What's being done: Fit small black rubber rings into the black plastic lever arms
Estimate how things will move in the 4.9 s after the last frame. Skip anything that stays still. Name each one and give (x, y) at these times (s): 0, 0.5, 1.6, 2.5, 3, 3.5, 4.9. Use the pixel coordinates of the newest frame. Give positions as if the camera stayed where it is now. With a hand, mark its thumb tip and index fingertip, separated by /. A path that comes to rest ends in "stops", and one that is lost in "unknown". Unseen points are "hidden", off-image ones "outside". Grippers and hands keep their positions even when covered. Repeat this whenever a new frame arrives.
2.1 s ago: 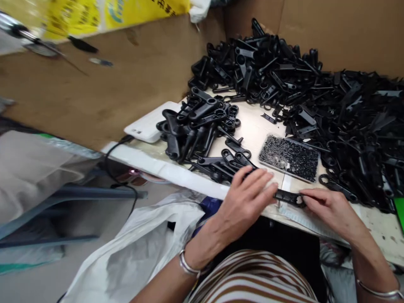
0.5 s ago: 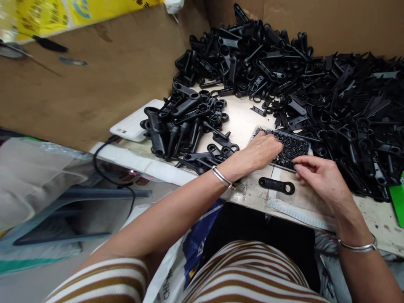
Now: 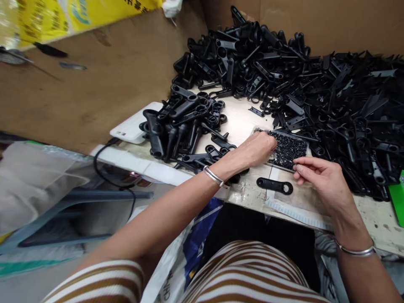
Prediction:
small black rubber ring: (294, 163) (297, 165) (295, 178) (290, 187) (292, 179) (300, 189) (288, 191)
left hand: (267, 148)/(268, 155) (263, 148)/(270, 154) (297, 189)/(288, 176) (293, 194)/(288, 182) (302, 185)/(292, 177) (272, 192)/(273, 193) (274, 196)/(277, 192)
right hand: (294, 166)/(292, 162) (297, 167)/(296, 163) (294, 187)/(297, 182) (292, 192)/(290, 191) (296, 186)/(291, 183) (302, 193)/(299, 193) (289, 197)/(288, 193)

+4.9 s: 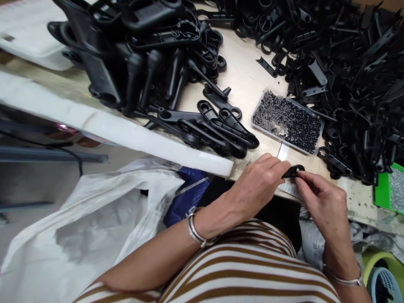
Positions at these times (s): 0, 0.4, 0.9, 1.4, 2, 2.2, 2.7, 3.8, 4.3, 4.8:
black plastic lever arm: (291, 172) (291, 172) (292, 171) (290, 173) (303, 179) (303, 181) (298, 177) (347, 178) (378, 151) hidden
left hand: (283, 177)/(288, 173) (282, 176)/(287, 174) (280, 173)/(286, 175) (281, 173)/(287, 174) (296, 185)/(301, 187) (296, 188)/(301, 188) (292, 183)/(298, 182) (298, 188)/(313, 184) (236, 145)/(241, 145) (233, 149)/(239, 147)
right hand: (299, 179)/(296, 174) (301, 176)/(296, 174) (299, 175)/(297, 181) (298, 177)/(295, 182) (307, 184)/(313, 170) (304, 181)/(309, 173) (310, 178)/(304, 170) (355, 176)/(349, 163) (388, 142)/(389, 137) (327, 170)/(328, 155)

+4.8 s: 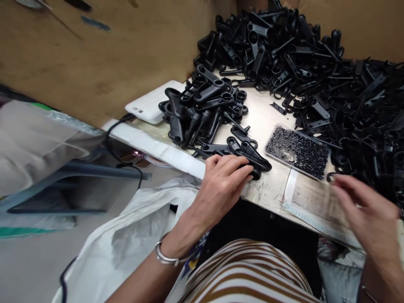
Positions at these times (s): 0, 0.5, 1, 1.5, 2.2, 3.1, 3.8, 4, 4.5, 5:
black plastic lever arm: (256, 157) (262, 159) (295, 190) (298, 191) (303, 193) stops
small black rubber ring: hidden hidden hidden hidden hidden (319, 171) (317, 177) (324, 177) (323, 185) (327, 181)
left hand: (249, 173)/(254, 171) (246, 173)/(250, 173) (283, 189)/(284, 190) (284, 192)/(285, 195) (281, 153)/(280, 163) (284, 145)/(286, 152) (309, 176)/(309, 170) (306, 162)/(311, 164) (277, 139)/(280, 144) (287, 139)/(291, 138)
right hand: (336, 195)/(336, 180) (283, 177)/(276, 174) (311, 200)/(304, 195) (321, 204)/(313, 196) (309, 162)/(307, 164) (320, 173)/(317, 170) (321, 182)/(320, 178) (325, 180)/(323, 177) (325, 187)/(323, 183) (330, 186)/(327, 180)

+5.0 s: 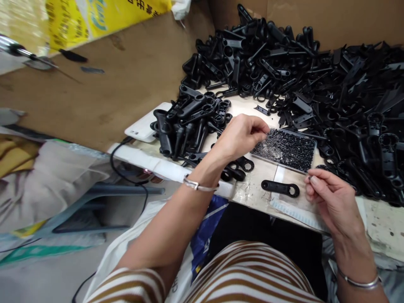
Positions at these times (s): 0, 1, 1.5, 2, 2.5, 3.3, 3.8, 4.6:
black plastic lever arm: (280, 188) (280, 188) (280, 188) (280, 188) (280, 188) (280, 188) (280, 188) (285, 195)
small black rubber ring: (308, 173) (293, 174) (294, 172) (298, 172) (302, 176) (301, 184) (298, 183) (303, 198)
left hand: (265, 137)/(270, 135) (289, 175)/(293, 175) (291, 173)/(291, 174) (278, 151)/(285, 146) (294, 178)/(300, 172) (293, 183)/(298, 180) (294, 185)/(297, 181) (279, 196)/(284, 195)
right hand: (310, 178)/(310, 173) (292, 176)/(293, 173) (292, 177)/(295, 175) (298, 174)/(300, 172) (303, 181)/(304, 176) (299, 185)/(298, 184) (301, 188)/(295, 188) (306, 201)/(302, 203)

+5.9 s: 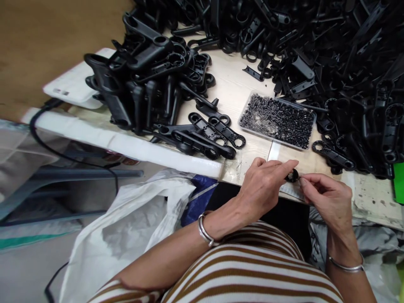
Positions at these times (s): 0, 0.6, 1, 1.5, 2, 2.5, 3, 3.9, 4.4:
black plastic lever arm: (290, 176) (290, 176) (280, 176) (280, 176) (280, 176) (280, 176) (279, 175) (287, 180) (282, 184)
small black rubber ring: (300, 178) (297, 178) (291, 178) hidden hidden hidden hidden hidden hidden
left hand: (278, 176)/(296, 164) (281, 183)/(297, 165) (275, 179)/(285, 161) (276, 179)/(284, 162) (277, 178)/(283, 162) (277, 179)/(284, 164) (275, 178)/(284, 165) (283, 192)/(289, 186) (279, 188)/(286, 180)
right hand: (301, 181)/(298, 183) (299, 180)/(296, 183) (295, 181)/(291, 184) (289, 184)/(288, 190) (292, 181)/(290, 189) (292, 179)/(293, 190) (291, 183)/(287, 188) (287, 180)/(295, 172) (296, 182)/(292, 172)

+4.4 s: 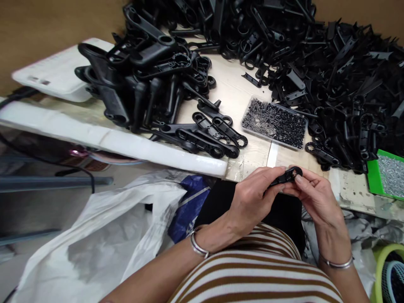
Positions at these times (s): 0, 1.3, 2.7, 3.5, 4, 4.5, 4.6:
black plastic lever arm: (285, 177) (325, 151) hidden hidden hidden hidden hidden
black plastic lever arm: (230, 132) (230, 132) (271, 165) (277, 167) stops
left hand: (282, 181)/(290, 172) (239, 167)/(249, 164) (250, 163)/(260, 158) (254, 138)/(258, 148) (263, 115)/(264, 124) (269, 117)/(267, 122) (267, 124)/(270, 127)
right hand: (295, 176)/(290, 168) (335, 146)/(334, 131) (289, 178)/(285, 183) (291, 137)/(290, 144) (293, 137)/(287, 140) (298, 141)/(298, 139) (297, 144)/(299, 139)

